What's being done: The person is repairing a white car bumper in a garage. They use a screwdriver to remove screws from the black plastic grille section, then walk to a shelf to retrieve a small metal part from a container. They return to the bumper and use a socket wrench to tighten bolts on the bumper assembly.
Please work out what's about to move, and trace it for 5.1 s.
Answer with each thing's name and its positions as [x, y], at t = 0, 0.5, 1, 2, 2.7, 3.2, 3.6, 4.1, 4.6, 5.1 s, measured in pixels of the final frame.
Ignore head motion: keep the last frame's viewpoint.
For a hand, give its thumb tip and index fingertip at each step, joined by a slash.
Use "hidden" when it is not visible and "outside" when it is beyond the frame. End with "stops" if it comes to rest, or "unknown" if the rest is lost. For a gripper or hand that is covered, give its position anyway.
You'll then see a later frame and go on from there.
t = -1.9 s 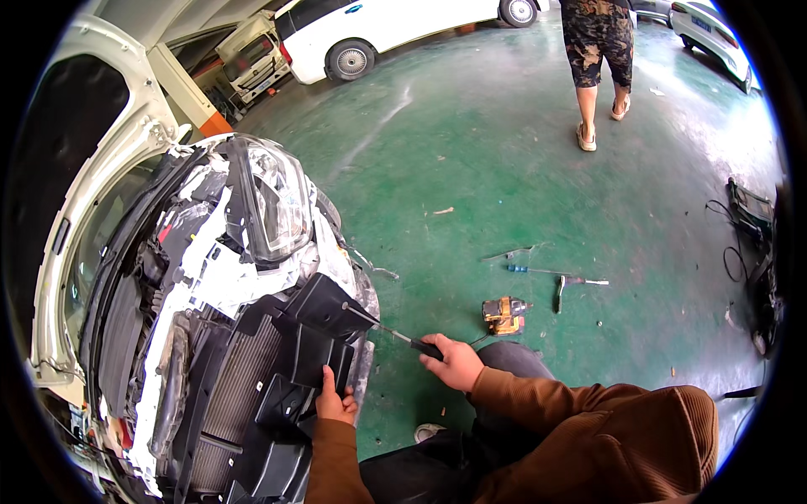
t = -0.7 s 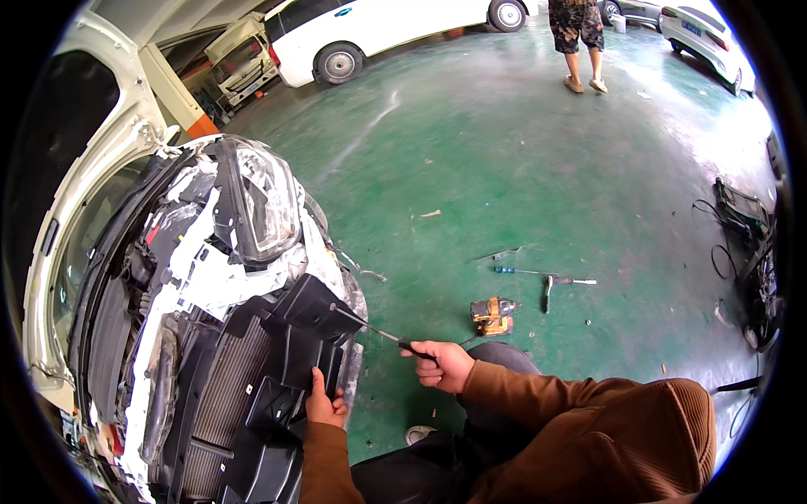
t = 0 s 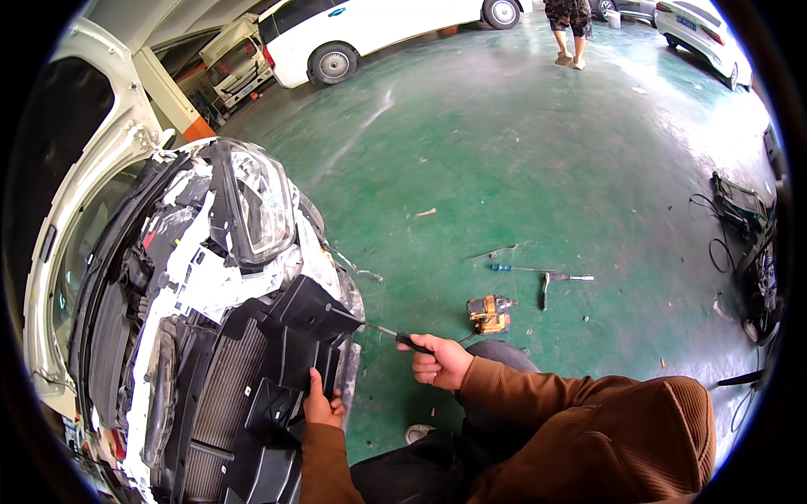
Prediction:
long black-handled screwdriver: [388, 333] [388, 339] [387, 333] [386, 336] [385, 334] [382, 334] [382, 333] [397, 359] [384, 369] [366, 410]
left hand: [311, 370]/[326, 384] [311, 371]/[327, 382] [311, 371]/[327, 382] [311, 370]/[327, 380] [311, 370]/[326, 381] [311, 372]/[325, 382] [325, 381]/[336, 396] [340, 383]/[353, 403] [356, 357]/[368, 354] [316, 392]/[327, 397]
right hand: [413, 344]/[400, 345] [410, 350]/[411, 334] [409, 352]/[411, 339] [409, 347]/[410, 342] [401, 347]/[406, 338] [402, 338]/[399, 348] [405, 340]/[400, 351] [424, 372]/[420, 378] [415, 386]/[410, 385] [399, 419]/[394, 412]

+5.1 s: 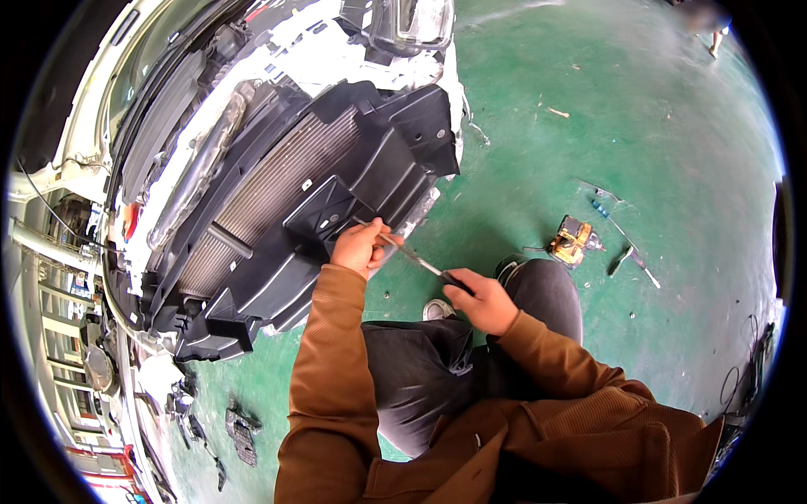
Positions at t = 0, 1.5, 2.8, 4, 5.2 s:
long black-handled screwdriver: [420, 262] [364, 275] [363, 275] [358, 269] [399, 270]
left hand: [378, 218]/[386, 228] [339, 219]/[350, 228] [331, 215]/[345, 223] [328, 216]/[339, 223] [360, 233]/[363, 229]
right hand: [448, 290]/[446, 280] [375, 311]/[388, 302] [377, 306]/[384, 295] [371, 293]/[367, 278] [422, 305]/[410, 288]

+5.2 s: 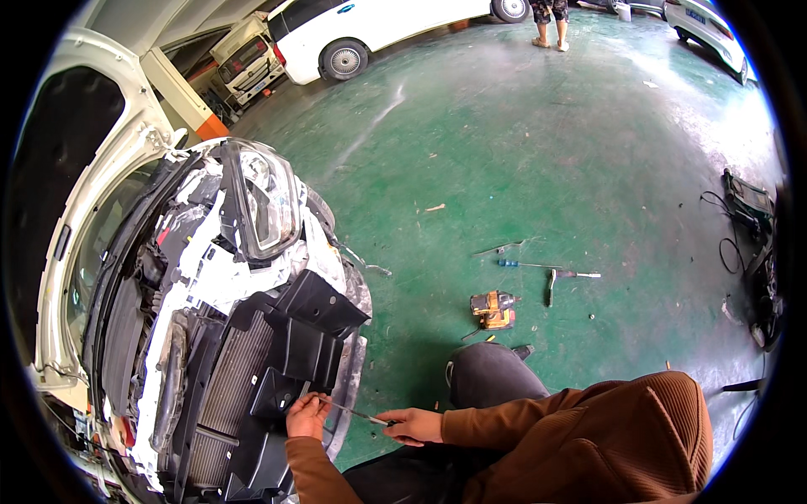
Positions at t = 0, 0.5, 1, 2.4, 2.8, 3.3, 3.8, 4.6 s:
long black-handled screwdriver: [357, 413] [358, 412] [375, 416] [345, 406] [335, 420] [335, 428] [329, 490] outside
left hand: [315, 399]/[316, 395] [310, 395]/[308, 391] [317, 399]/[315, 394] [278, 468]/[279, 468] [281, 470]/[278, 472] [295, 471]/[292, 467] [288, 492]/[289, 482] [283, 501]/[284, 492]
right hand: [385, 431]/[373, 423] [389, 432]/[375, 423] [402, 433]/[389, 422] [365, 420]/[358, 409] [358, 433]/[356, 422] [340, 431]/[335, 435] [346, 503]/[341, 497] outside

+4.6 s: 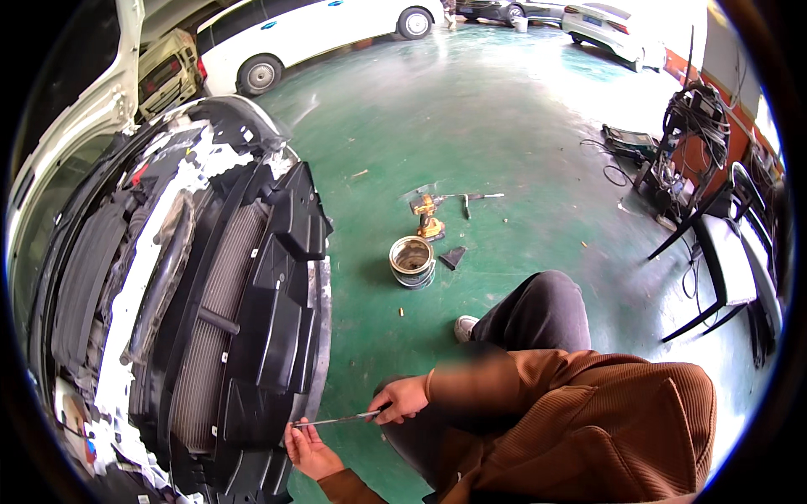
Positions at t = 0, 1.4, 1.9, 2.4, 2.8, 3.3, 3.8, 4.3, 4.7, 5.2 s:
long black-handled screwdriver: [347, 418] [356, 422] [329, 419] [323, 425] [330, 427] [329, 426] [334, 424] [335, 421] [336, 425] [331, 428]
left hand: [291, 433]/[288, 423] [295, 421]/[293, 414] [269, 412]/[264, 412] [267, 412]/[260, 408] [264, 413]/[262, 411] [264, 411]/[262, 409] [268, 409]/[266, 407] [269, 409]/[267, 407] [266, 412]/[266, 411] [260, 413]/[263, 411]
right hand: [378, 421]/[370, 420] [384, 431]/[380, 428] [351, 431]/[351, 428] [344, 435]/[349, 433] [337, 430]/[332, 441] [365, 446]/[350, 428] [371, 436]/[360, 424] [378, 434]/[360, 416] [377, 436]/[362, 419] [371, 442]/[355, 424]

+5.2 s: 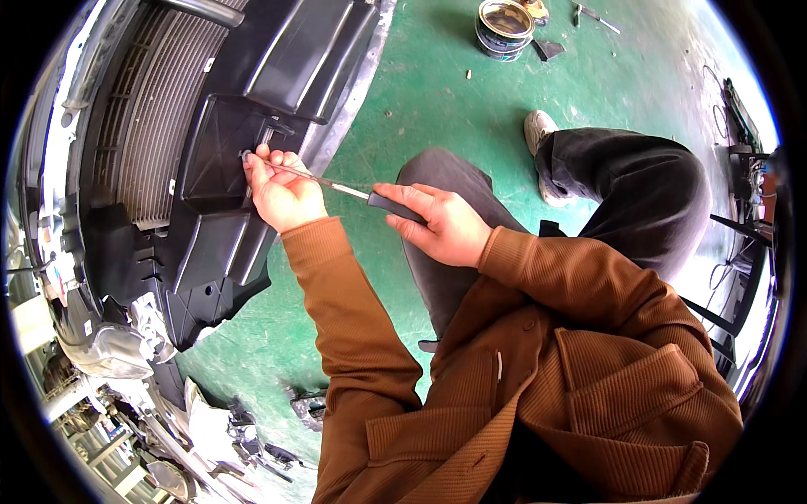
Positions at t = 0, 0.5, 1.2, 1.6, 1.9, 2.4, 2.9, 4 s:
left hand: [247, 157]/[253, 154] [255, 166]/[264, 149] [267, 158]/[276, 148] [264, 163]/[281, 147] [287, 198]/[303, 184] [251, 237]/[262, 233] [206, 154]/[185, 156] unknown
right hand: [396, 225]/[382, 189] [385, 212]/[366, 221] [402, 207]/[389, 189] [400, 215]/[387, 194] [398, 213]/[384, 204] [387, 216]/[383, 196] [382, 207]/[375, 205] [370, 215]/[366, 183]

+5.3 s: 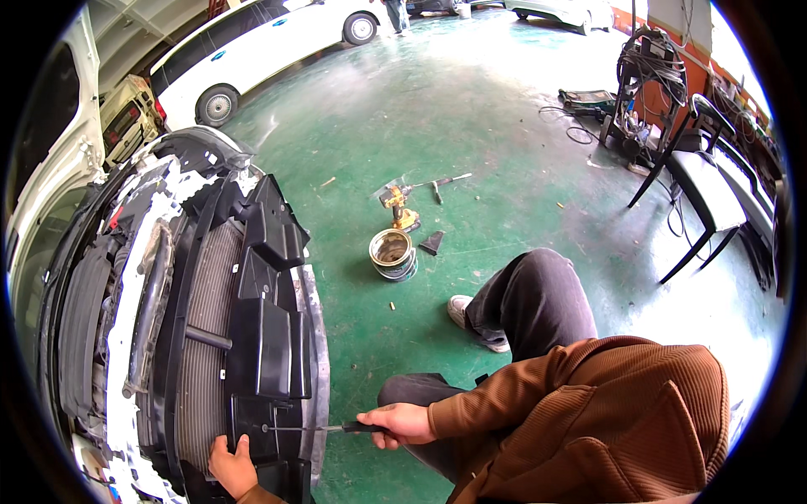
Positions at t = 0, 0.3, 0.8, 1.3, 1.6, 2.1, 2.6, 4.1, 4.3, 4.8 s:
long black-handled screwdriver: [329, 428] [332, 425] [333, 431] [328, 428] [329, 430] [329, 430] [332, 436] [355, 410] [357, 401] [356, 400]
left hand: [247, 437]/[226, 438] [245, 434]/[226, 435] [245, 437]/[227, 439] [244, 436]/[227, 438] [242, 440]/[226, 442] [239, 440]/[223, 441] [246, 436]/[229, 438] outside outside outside
right hand: [358, 423]/[357, 430] [366, 426]/[360, 428] [366, 418]/[368, 428] [367, 436]/[358, 420] [368, 436]/[358, 421] [368, 436]/[359, 425] [362, 442]/[365, 446] [385, 406]/[387, 414] [389, 397]/[391, 403] [386, 398]/[390, 403]

